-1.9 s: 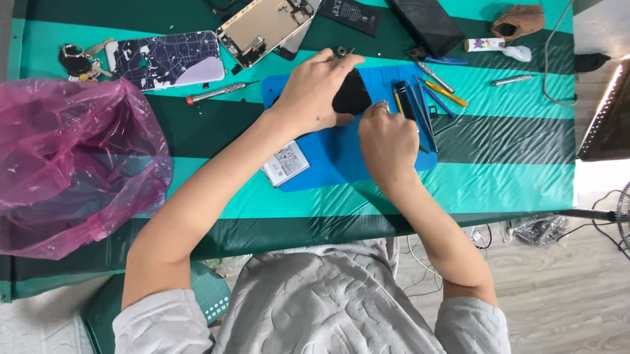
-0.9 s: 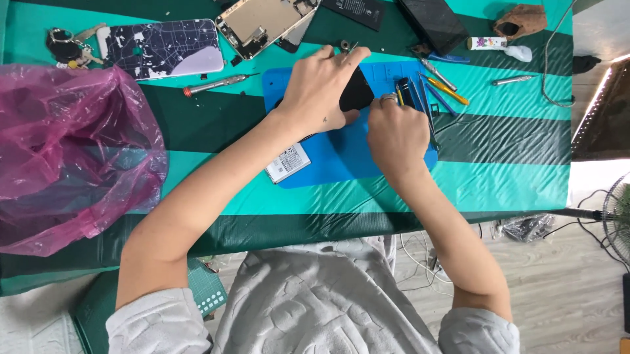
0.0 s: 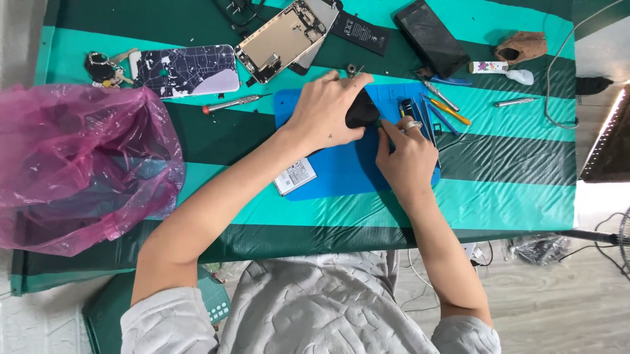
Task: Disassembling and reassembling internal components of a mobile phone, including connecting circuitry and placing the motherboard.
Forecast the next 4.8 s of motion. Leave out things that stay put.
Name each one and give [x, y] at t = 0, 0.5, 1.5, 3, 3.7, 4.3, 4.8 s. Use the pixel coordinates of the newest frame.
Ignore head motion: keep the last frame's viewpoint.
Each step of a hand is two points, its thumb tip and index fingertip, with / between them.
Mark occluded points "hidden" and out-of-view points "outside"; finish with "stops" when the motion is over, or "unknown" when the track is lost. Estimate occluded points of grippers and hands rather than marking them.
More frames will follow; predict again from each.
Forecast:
black smartphone body: [352, 112] [356, 112] [341, 121] [341, 121] [333, 77] [385, 112] [393, 114]
green plastic pry tool: [382, 125] [384, 123] [389, 141] [379, 137] [384, 134] [412, 142] [425, 130]
left hand: [360, 128]/[370, 78] [367, 125]/[365, 104] [339, 144]/[366, 102] [342, 145]/[379, 95] [336, 97]/[345, 29] [387, 126]/[389, 31] [319, 143]/[344, 95]
right hand: [386, 128]/[383, 122] [386, 123]/[384, 118] [390, 144]/[384, 137] [372, 138]/[373, 133] [375, 136]/[383, 132] [371, 157]/[395, 147] [390, 143]/[406, 145]

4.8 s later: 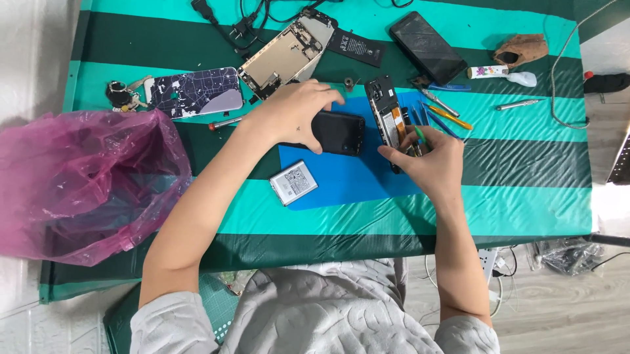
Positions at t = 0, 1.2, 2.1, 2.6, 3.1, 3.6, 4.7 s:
black smartphone body: [389, 122] [370, 128] [373, 137] [373, 137] [373, 137] [373, 137] [335, 142]
black phone back cover: [325, 131] [280, 55] stops
white phone battery: [293, 183] [297, 174] [265, 100] [265, 79] [259, 67] [263, 65] [264, 63]
green plastic pry tool: [420, 136] [381, 154] [425, 110] [430, 111] [403, 127] [401, 132] [384, 162]
black plastic motherboard cover: [381, 90] [358, 106] [357, 112] [357, 112] [357, 112] [357, 112] [348, 119]
left hand: [318, 153]/[339, 106] [296, 206]/[295, 152] [274, 121]/[258, 82] [267, 100]/[253, 62] [262, 84]/[243, 60] [261, 81]/[250, 63] [337, 175]/[345, 132]
right hand: [387, 150]/[404, 151] [364, 156]/[393, 150] [419, 98]/[424, 100] [421, 103]/[425, 104] [393, 123]/[397, 118] [390, 126]/[394, 127] [359, 173]/[350, 161]

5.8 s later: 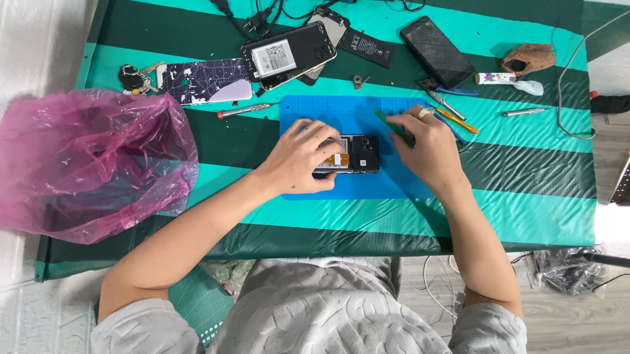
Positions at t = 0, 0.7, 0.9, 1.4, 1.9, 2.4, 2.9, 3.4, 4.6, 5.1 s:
left hand: [333, 173]/[337, 155] [331, 170]/[340, 151] [330, 169]/[342, 151] [331, 167]/[347, 156] [334, 162]/[348, 164] [332, 164]/[342, 159] [332, 169]/[340, 158] stops
right hand: [398, 134]/[390, 119] [393, 147]/[390, 140] [394, 137]/[391, 127] [403, 130]/[399, 120] [407, 127]/[395, 133] [404, 133]/[397, 139] [377, 151]/[370, 150] [372, 155]/[369, 157] [369, 171]/[366, 142] [387, 147]/[381, 132]

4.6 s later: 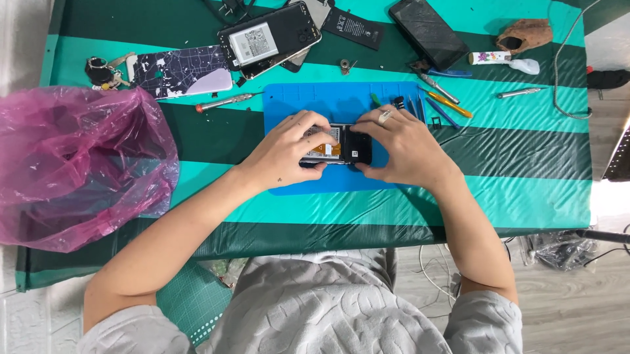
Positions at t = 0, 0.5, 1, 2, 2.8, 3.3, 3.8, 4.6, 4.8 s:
flat silver metal tweezers: [422, 108] [422, 108] [422, 108] [422, 108] [429, 90] [394, 118] [390, 115] [388, 122] [392, 113]
left hand: [322, 162]/[328, 146] [322, 162]/[328, 145] [323, 159]/[331, 142] [330, 160]/[333, 128] [331, 161]/[330, 123] [327, 156]/[326, 120] [326, 149]/[319, 116] stops
right hand: [361, 162]/[356, 131] [379, 136]/[372, 120] [395, 131]/[394, 125] [426, 122]/[428, 114] [432, 93]/[441, 88] [394, 120]/[402, 112] [385, 114]/[392, 108] [377, 127]/[382, 122] [395, 107]/[403, 103]

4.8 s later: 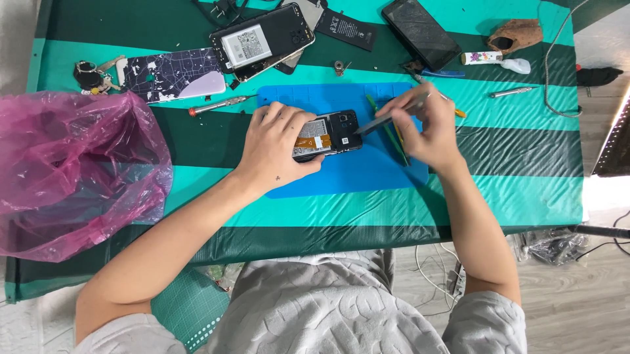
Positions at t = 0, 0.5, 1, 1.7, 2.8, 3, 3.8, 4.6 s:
black smartphone body: [320, 136] [320, 135] [320, 134] [314, 126] [322, 155] [322, 155] [322, 155] [326, 138]
flat silver metal tweezers: [388, 117] [398, 106] [397, 108] [386, 101] [415, 85] [413, 87] [419, 92] [419, 75]
black plastic motherboard cover: [345, 131] [345, 131] [345, 131] [339, 122] [335, 156] [331, 129] [299, 90] [299, 90]
left hand: [320, 153]/[313, 120] [321, 153]/[314, 120] [321, 151]/[313, 119] [316, 147]/[304, 111] [327, 173]/[337, 140] [322, 147]/[328, 120] [301, 125]/[307, 108] [324, 158]/[323, 114]
right hand: [390, 109]/[397, 105] [401, 103]/[402, 99] [403, 100]/[404, 97] [395, 94]/[400, 93] [428, 79]/[435, 77] [428, 80]/[434, 78] [434, 80]/[440, 71] [439, 75]/[433, 78]

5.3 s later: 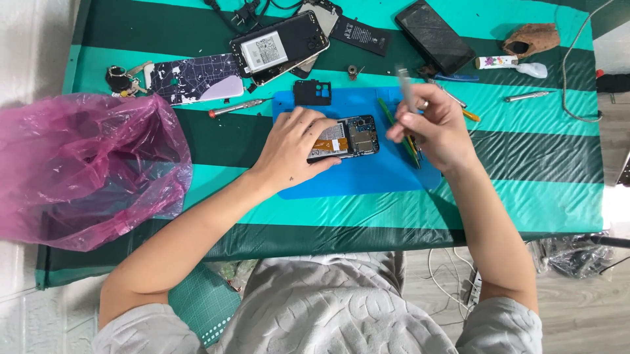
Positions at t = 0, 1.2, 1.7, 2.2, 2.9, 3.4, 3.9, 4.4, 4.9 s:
flat silver metal tweezers: [408, 98] [379, 139] [382, 135] [376, 133] [379, 135] [378, 130] [378, 125] [377, 133] [375, 141]
left hand: [335, 159]/[336, 126] [332, 142]/[330, 146] [330, 141]/[331, 144] [330, 144]/[330, 146] [330, 147]/[329, 146] [331, 147]/[328, 147] [331, 147]/[330, 145] [332, 142]/[337, 132] [335, 150]/[335, 135]
right hand: [403, 117]/[407, 93] [370, 140]/[370, 133] [368, 130]/[366, 138] [363, 142]/[363, 130] [370, 131]/[363, 135] [364, 138]/[351, 128] [375, 135]/[373, 119] [371, 142]/[368, 126] [368, 148]/[367, 137]

